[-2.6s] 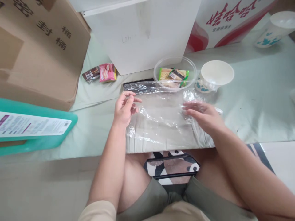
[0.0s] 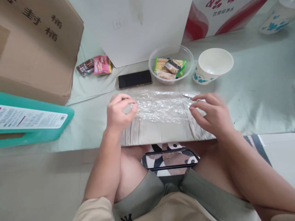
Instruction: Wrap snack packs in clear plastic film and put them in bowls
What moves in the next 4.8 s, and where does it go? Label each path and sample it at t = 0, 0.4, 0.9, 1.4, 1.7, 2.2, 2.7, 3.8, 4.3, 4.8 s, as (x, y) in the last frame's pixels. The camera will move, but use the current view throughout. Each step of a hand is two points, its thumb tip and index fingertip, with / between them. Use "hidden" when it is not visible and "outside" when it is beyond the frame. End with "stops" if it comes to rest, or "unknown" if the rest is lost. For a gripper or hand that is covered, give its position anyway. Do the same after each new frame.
clear plastic film sheet: (162, 107) (162, 107) (158, 109) (158, 128) (165, 112) (167, 123) (169, 120) (167, 110) (170, 112) (167, 114)
left hand: (137, 105)/(139, 107) (162, 105)/(163, 93) (146, 100)/(143, 91) (159, 113)/(157, 108) (155, 106)/(151, 107) (160, 106)/(147, 96) (157, 114)/(155, 105) (162, 106)/(159, 102) (153, 103)/(153, 106) (156, 109)/(159, 101)
right hand: (189, 109)/(187, 111) (165, 108)/(163, 95) (167, 111)/(168, 97) (172, 126)/(164, 113) (188, 107)/(185, 97) (176, 111)/(173, 97) (184, 111)/(182, 101) (174, 108)/(173, 108) (183, 106)/(179, 109) (175, 119)/(175, 120)

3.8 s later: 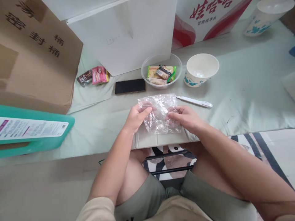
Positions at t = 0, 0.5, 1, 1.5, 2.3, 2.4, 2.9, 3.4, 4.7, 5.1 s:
clear plastic film sheet: (159, 114) (162, 116) (161, 117) (160, 97) (210, 67) (210, 67) hidden hidden hidden hidden
clear plastic film wrapper: (100, 75) (100, 75) (100, 75) (100, 75) (100, 75) (100, 75) (100, 75) (98, 80) (153, 109) (152, 114)
yellow and pink snack pack bundle: (100, 75) (100, 75) (100, 75) (100, 75) (100, 75) (100, 75) (100, 75) (98, 80) (153, 112) (152, 114)
left hand: (155, 110)/(153, 107) (145, 108)/(146, 111) (150, 113)/(153, 105) (160, 101)/(163, 101) (207, 62)/(207, 66) (215, 52)/(204, 62) (112, 101)/(105, 110) (94, 102)/(91, 110) (148, 104)/(151, 98) (148, 106)/(156, 107)
right hand: (166, 112)/(166, 111) (174, 109)/(171, 113) (169, 122)/(168, 123) (183, 101)/(177, 100) (193, 94)/(189, 95) (194, 93)/(190, 96) (130, 106)/(143, 109) (103, 89)/(94, 83) (161, 117)/(159, 107) (155, 115)/(151, 103)

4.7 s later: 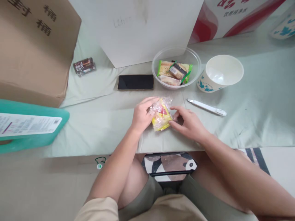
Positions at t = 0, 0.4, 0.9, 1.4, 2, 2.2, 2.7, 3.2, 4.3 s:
clear plastic film wrapper: (162, 112) (161, 118) (162, 113) (164, 111) (163, 113) (161, 113) (164, 113) (166, 111) (163, 105)
yellow and pink snack pack bundle: (161, 115) (161, 118) (161, 114) (164, 112) (163, 113) (161, 113) (164, 114) (165, 112) (174, 107)
white utility knife: (207, 107) (207, 107) (207, 107) (204, 108) (171, 111) (168, 111) (166, 107) (188, 131) (211, 113)
left hand: (157, 106)/(161, 100) (158, 109)/(166, 110) (160, 115)/(161, 108) (160, 107)/(161, 106) (161, 111)/(161, 110) (158, 111)/(160, 106) (157, 111)/(160, 110) (154, 110)/(158, 112) (135, 101)/(133, 97)
right hand: (170, 121)/(168, 110) (164, 120)/(161, 106) (175, 109)/(172, 107) (202, 112)/(199, 108) (167, 107)/(164, 109) (165, 110)/(162, 112) (165, 111)/(164, 103) (190, 135)/(188, 129) (199, 112)/(195, 109)

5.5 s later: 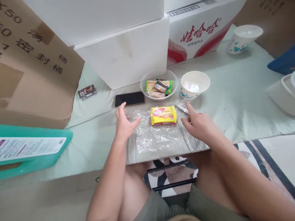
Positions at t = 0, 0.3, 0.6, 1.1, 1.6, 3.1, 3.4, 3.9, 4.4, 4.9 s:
clear plastic film wrapper: (159, 132) (159, 133) (162, 134) (159, 134) (157, 133) (158, 133) (160, 131) (166, 120) (159, 121) (163, 119)
yellow and pink snack pack bundle: (163, 115) (160, 117) (159, 120) (179, 113) (156, 83) (159, 81) stops
left hand: (140, 118)/(133, 108) (139, 107)/(138, 111) (147, 119)/(146, 121) (136, 115)/(135, 116) (135, 118)/(135, 119) (127, 112)/(129, 117) (120, 108)/(125, 111) (134, 119)/(132, 116) (129, 116)/(124, 117) (131, 118)/(130, 116)
right hand: (183, 118)/(183, 105) (162, 124)/(157, 114) (160, 128)/(155, 112) (176, 125)/(172, 102) (156, 84)/(156, 75) (174, 102)/(177, 98) (171, 111)/(172, 111) (183, 101)/(185, 102) (176, 107)/(179, 105) (195, 104)/(195, 100)

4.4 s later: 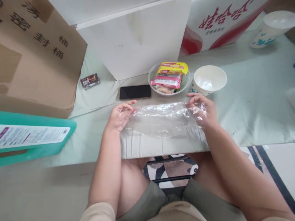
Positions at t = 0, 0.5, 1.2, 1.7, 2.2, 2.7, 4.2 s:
clear plastic film wrapper: (166, 118) (171, 116) (163, 124) (166, 133) (171, 129) (167, 124) (164, 112)
left hand: (135, 111)/(130, 111) (137, 113)/(136, 111) (136, 112)/(135, 104) (145, 114)/(147, 108) (165, 118)/(163, 113) (156, 109)/(155, 109) (156, 118)/(155, 109)
right hand: (186, 106)/(190, 103) (207, 103)/(207, 99) (168, 138)/(162, 128) (175, 120)/(172, 121) (171, 117)/(177, 119) (174, 112)/(178, 113) (173, 112)/(175, 102)

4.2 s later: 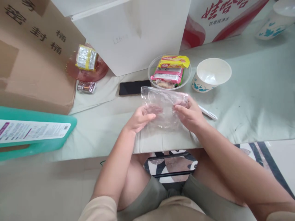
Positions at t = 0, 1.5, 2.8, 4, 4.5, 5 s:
clear plastic film wrapper: (164, 107) (177, 111) (212, 77) (212, 77) (212, 77) hidden
yellow and pink snack pack bundle: (171, 68) (171, 68) (171, 68) (169, 54) outside (291, 58)
clear plastic bowl of snacks: (169, 72) (169, 72) (169, 72) (166, 62) (282, 23) (268, 55)
left hand: (155, 113)/(154, 105) (185, 117)/(176, 106) (233, 47)/(222, 47) (148, 111)/(132, 116) (285, 44)/outside (269, 72)/(294, 56)
right hand: (173, 107)/(175, 97) (184, 112)/(181, 104) (196, 98)/(192, 98) (187, 72)/(194, 75) outside (275, 65)/(266, 73)

